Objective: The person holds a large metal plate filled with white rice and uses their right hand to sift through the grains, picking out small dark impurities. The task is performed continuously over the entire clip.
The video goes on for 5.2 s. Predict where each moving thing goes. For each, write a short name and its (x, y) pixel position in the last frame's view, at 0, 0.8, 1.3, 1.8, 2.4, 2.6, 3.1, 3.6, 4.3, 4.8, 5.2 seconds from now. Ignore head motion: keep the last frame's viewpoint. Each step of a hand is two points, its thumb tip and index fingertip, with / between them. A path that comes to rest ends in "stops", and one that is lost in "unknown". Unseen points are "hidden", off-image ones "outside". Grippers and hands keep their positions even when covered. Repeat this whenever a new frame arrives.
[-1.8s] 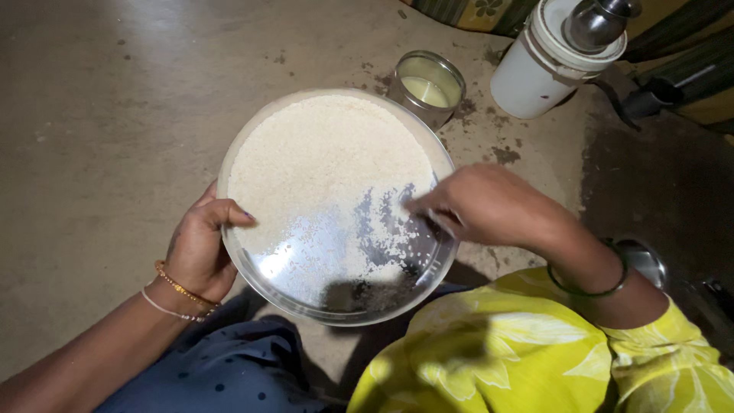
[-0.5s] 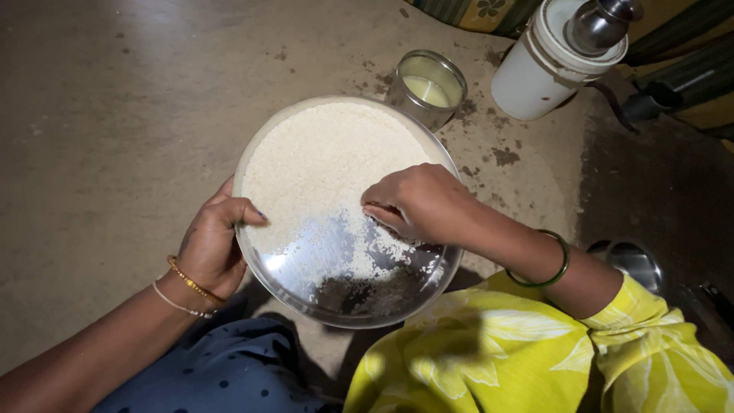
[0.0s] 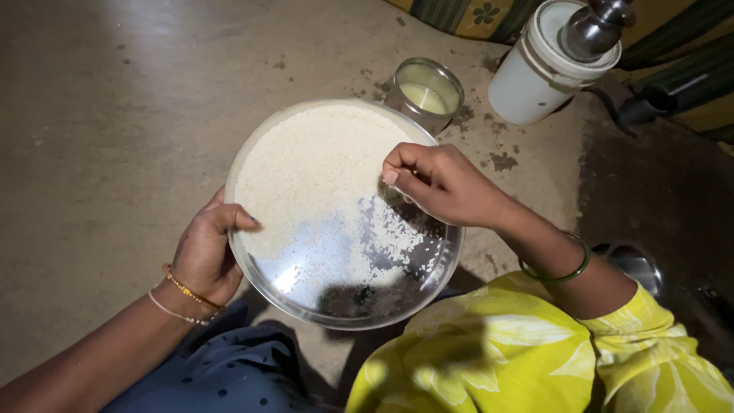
round steel plate of white rice: (344, 215) (338, 204) (334, 201) (328, 192) (334, 192) (329, 177) (320, 139) (319, 143) (309, 168) (320, 172) (327, 178)
left hand: (250, 221)/(267, 172) (247, 216)/(261, 170) (241, 216)/(254, 169) (240, 213)/(249, 167) (243, 210)/(253, 168) (237, 198)/(247, 152) (225, 162)/(237, 140) (223, 165)/(230, 134) (213, 186)/(223, 151) (229, 188)/(241, 149) (233, 190)/(246, 152)
right hand: (390, 177)/(390, 181) (413, 162)/(402, 170) (416, 182)/(398, 171) (403, 216)/(374, 198) (395, 245)/(358, 227) (395, 209)/(367, 197) (400, 143)/(370, 127) (388, 155)/(363, 134) (378, 198)/(378, 208) (392, 194)/(367, 189) (357, 256)/(321, 255)

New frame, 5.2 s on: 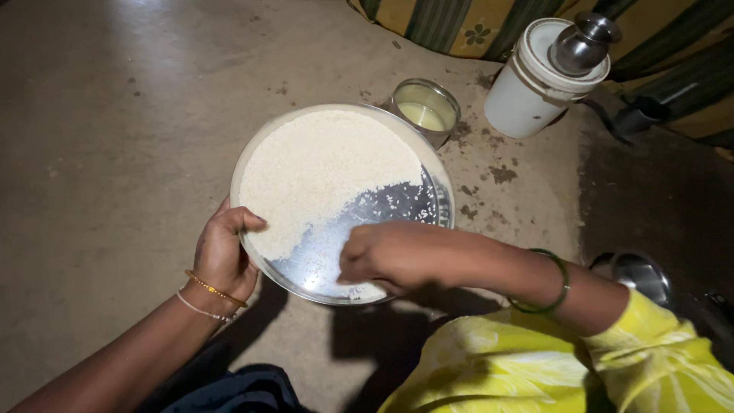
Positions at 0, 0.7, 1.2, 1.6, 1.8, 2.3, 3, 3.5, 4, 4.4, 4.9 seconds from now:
round steel plate of white rice: (342, 204) (339, 206) (331, 205) (332, 181) (328, 166) (313, 188) (332, 189) (338, 188) (336, 188) (335, 196) (334, 198)
left hand: (256, 221)/(265, 184) (254, 221)/(263, 184) (241, 217)/(253, 187) (198, 181)/(238, 185) (191, 134)/(238, 139) (333, 242)/(335, 221) (166, 187)/(240, 161) (225, 193)/(250, 163) (226, 199)/(251, 168) (229, 203)/(253, 173) (229, 204)/(254, 174)
right hand: (374, 278)/(340, 279) (386, 211)/(378, 200) (406, 172)/(396, 169) (420, 157)/(410, 154) (421, 143)/(405, 137) (411, 147)/(397, 143) (423, 150)/(408, 137) (421, 138)/(408, 140) (413, 127)/(399, 124) (396, 173)/(374, 164) (391, 188)/(354, 192)

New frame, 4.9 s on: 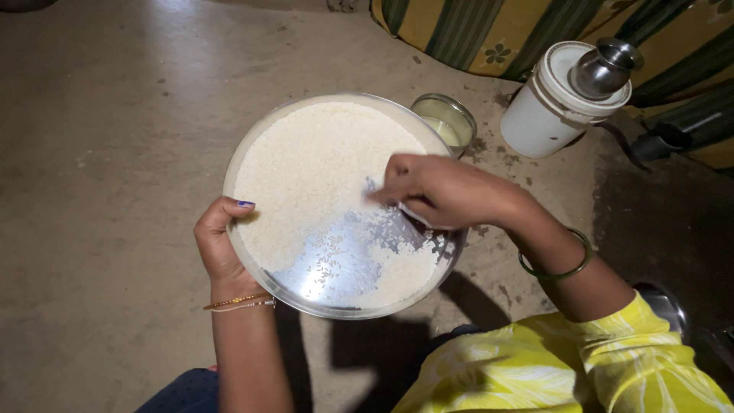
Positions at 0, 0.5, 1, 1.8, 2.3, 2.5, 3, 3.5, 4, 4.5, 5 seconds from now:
right hand: (403, 200)/(366, 201) (392, 236)/(362, 243) (375, 239)/(342, 249) (406, 191)/(380, 174) (393, 214)/(347, 177) (386, 263)/(388, 263) (366, 303)/(348, 292) (397, 291)/(364, 309) (428, 252)/(390, 260) (423, 192)/(405, 176) (403, 202)/(370, 198)

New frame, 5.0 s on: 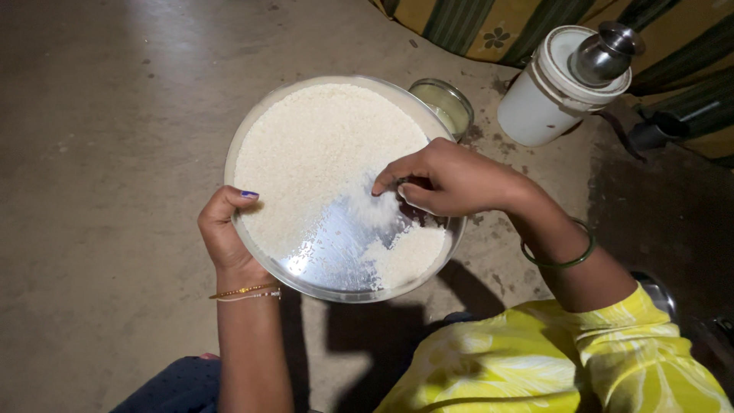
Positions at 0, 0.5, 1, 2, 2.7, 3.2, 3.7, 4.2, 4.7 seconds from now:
right hand: (401, 191)/(367, 187) (399, 208)/(352, 206) (382, 208)/(338, 218) (402, 270)/(354, 279) (396, 219)/(363, 211) (376, 250)/(325, 243) (436, 269)/(392, 287) (435, 254)/(391, 259) (445, 156)/(425, 155)

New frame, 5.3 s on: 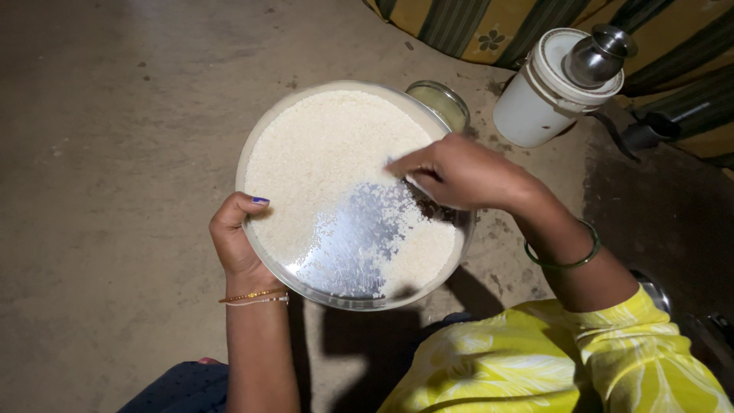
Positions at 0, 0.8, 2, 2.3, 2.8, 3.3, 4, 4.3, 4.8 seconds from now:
right hand: (415, 182)/(390, 176) (407, 175)/(379, 147) (418, 203)/(398, 195) (396, 204)/(383, 199) (391, 214)/(392, 211) (400, 201)/(397, 198) (404, 210)/(386, 206) (412, 204)/(396, 200) (410, 215)/(388, 210)

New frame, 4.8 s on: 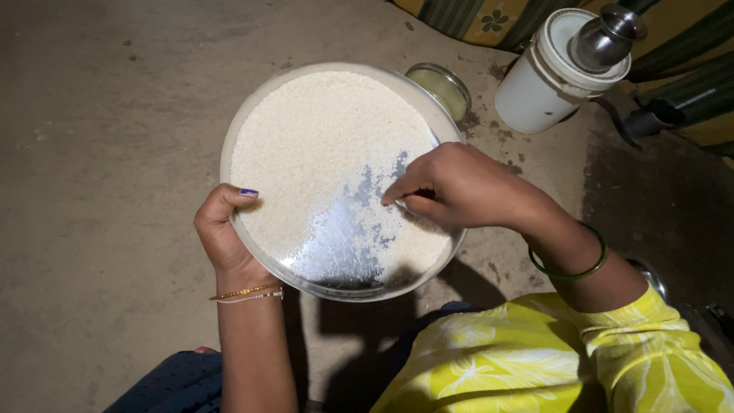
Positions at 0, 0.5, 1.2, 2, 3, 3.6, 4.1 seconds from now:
right hand: (408, 205)/(386, 200) (403, 195)/(379, 190) (406, 205)/(384, 199) (402, 209)/(378, 200) (477, 101)/(472, 112) (504, 86)/(510, 92) (484, 112)/(477, 109)

